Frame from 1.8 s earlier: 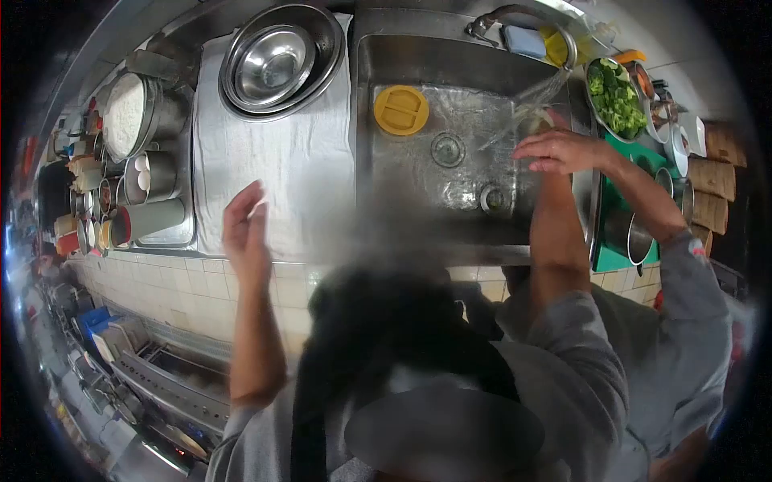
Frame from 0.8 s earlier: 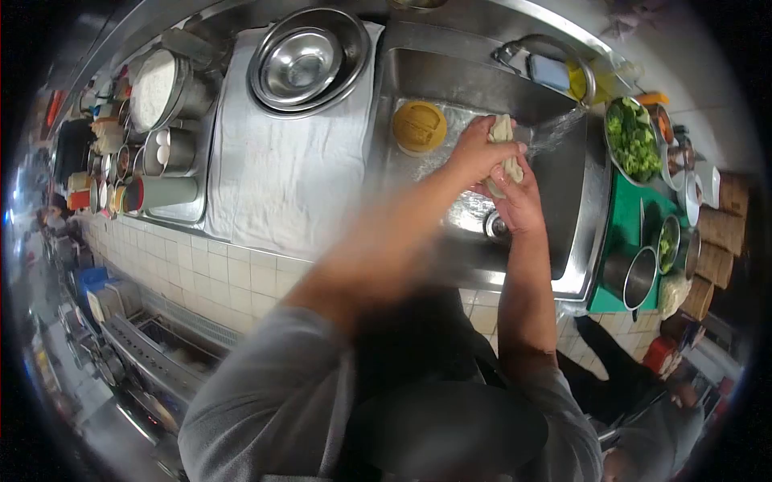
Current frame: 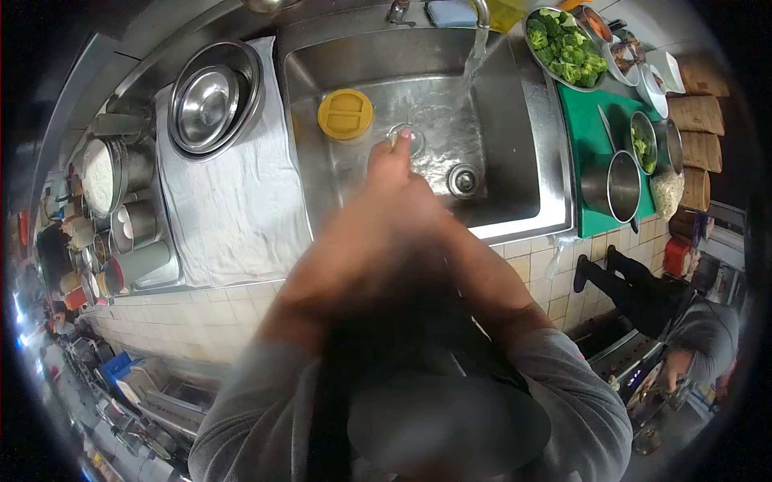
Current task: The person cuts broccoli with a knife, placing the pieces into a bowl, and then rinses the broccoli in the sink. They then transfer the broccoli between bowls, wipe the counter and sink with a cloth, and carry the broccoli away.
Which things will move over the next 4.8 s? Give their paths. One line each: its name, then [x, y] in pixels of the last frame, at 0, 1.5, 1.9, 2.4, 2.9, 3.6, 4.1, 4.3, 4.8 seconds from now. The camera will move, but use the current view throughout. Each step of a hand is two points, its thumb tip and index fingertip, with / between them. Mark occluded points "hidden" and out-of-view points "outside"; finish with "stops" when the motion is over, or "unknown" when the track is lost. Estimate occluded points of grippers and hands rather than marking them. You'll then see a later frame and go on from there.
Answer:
beige cloth: hidden [300, 45] [450, 94] [462, 110] [451, 130] hidden hidden hidden hidden
left hand: [408, 132]/[407, 145] [272, 173]/[275, 170] [283, 161]/[283, 155] [427, 58]/[417, 25] [467, 133]/[456, 122] [410, 134]/[405, 144] [407, 187]/[393, 187] [412, 224]/[398, 214] [388, 219]/[379, 210]
right hand: [386, 187]/[384, 180] [311, 63]/[308, 50] [452, 84]/[453, 77] [465, 114]/[471, 100] [456, 157]/[468, 125] [393, 187]/[390, 175] [389, 218]/[393, 202] [419, 209]/[424, 189] [570, 80]/[566, 80]

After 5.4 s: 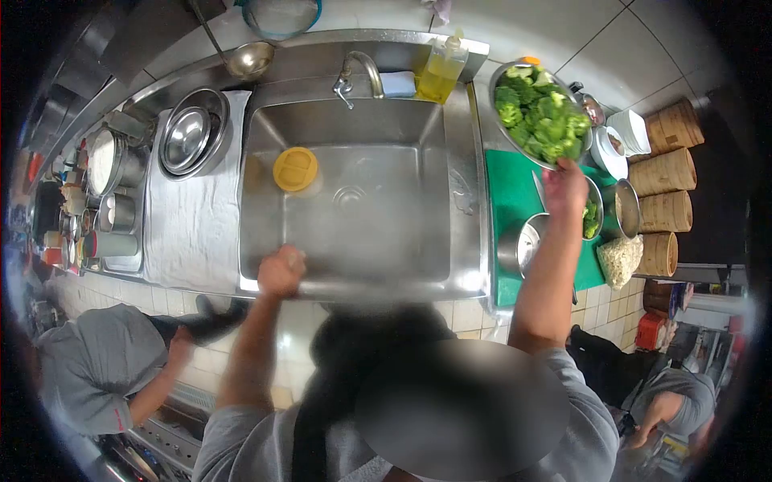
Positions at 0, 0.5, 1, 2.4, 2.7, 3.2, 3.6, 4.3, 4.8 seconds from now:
beige cloth: hidden hidden hidden [302, 289] [186, 291] [204, 303] [333, 217] [484, 92] [450, 131]
large metal colander of broccoli: [539, 114] [530, 223] [560, 245] [331, 230] [175, 235] stops
left hand: [302, 255]/[295, 251] [301, 261]/[296, 256] [298, 257]/[293, 251] [279, 265]/[284, 233] [146, 270]/[158, 258] [160, 288]/[177, 280] [264, 254]/[266, 234] [311, 272]/[304, 265] [311, 272]/[302, 268]
right hand: [560, 155]/[559, 154] [551, 274]/[548, 262] [570, 291]/[569, 286] [416, 214]/[398, 202] [213, 194]/[208, 193] [219, 214]/[226, 206] [329, 240]/[329, 202] [484, 106]/[489, 95] [465, 147]/[454, 133]

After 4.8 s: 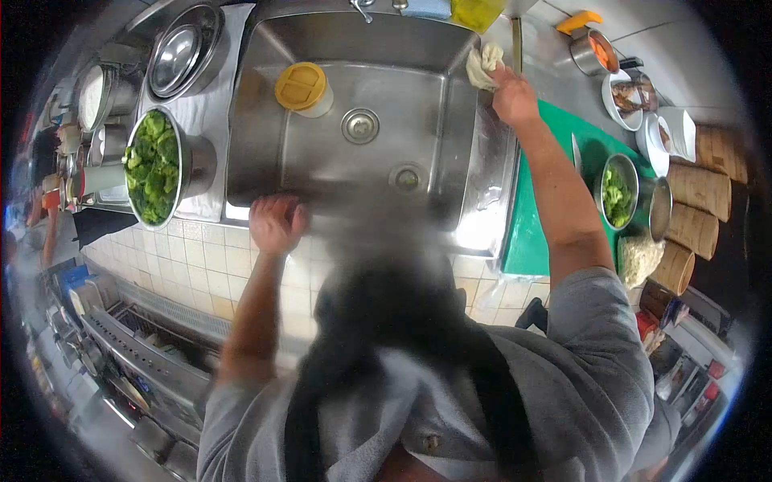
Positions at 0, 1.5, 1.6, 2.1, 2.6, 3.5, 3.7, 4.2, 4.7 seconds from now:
beige cloth: [485, 66] [281, 214] [317, 217] [474, 213] stops
black-handled chef's knife: [577, 154] [577, 154] [577, 154] [577, 154] [564, 172] [612, 40] [600, 9] [553, 9] [553, 9]
left hand: [301, 203]/[292, 198] [261, 322]/[263, 319] [268, 321]/[268, 318] [266, 285]/[267, 282] [294, 298]/[293, 296] [304, 332]/[306, 330] [310, 329]/[309, 328] [302, 311]/[303, 309] [298, 295]/[296, 292]
right hand: [501, 87]/[490, 69] [301, 229]/[283, 222] [334, 232]/[316, 219] [535, 249]/[546, 231] [566, 249]/[577, 242] [636, 42]/[632, 36] outside [617, 40]/[620, 28] [589, 208]/[600, 202]

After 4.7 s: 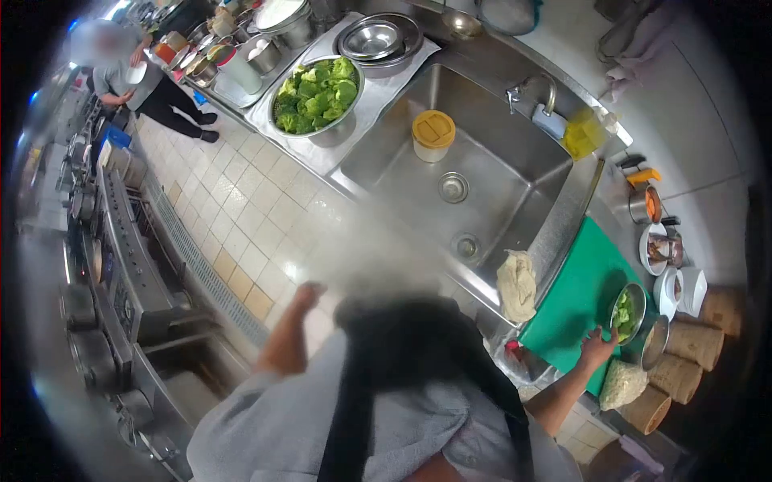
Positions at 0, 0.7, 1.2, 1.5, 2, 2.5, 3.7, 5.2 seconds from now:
large metal colander of broccoli: [316, 96] [316, 96] [316, 96] [316, 96] [327, 103] [324, 102] [320, 114] [326, 99]
small metal bowl of broccoli: [626, 315] [597, 273] [476, 212] [445, 160] [430, 116] [406, 99] [605, 188] hidden
left hand: [323, 287]/[321, 284] [292, 313]/[290, 315] [277, 224]/[281, 217] [267, 148]/[277, 140] [277, 114]/[290, 108] [281, 98]/[298, 94] [280, 131]/[290, 123] [232, 290]/[234, 290]
right hand: [600, 321]/[609, 322] [579, 294]/[584, 296] [469, 245]/[479, 243] [448, 196]/[456, 192] [434, 152]/[441, 147] [396, 133]/[407, 132] [591, 199]/[595, 204] [288, 177]/[291, 177]

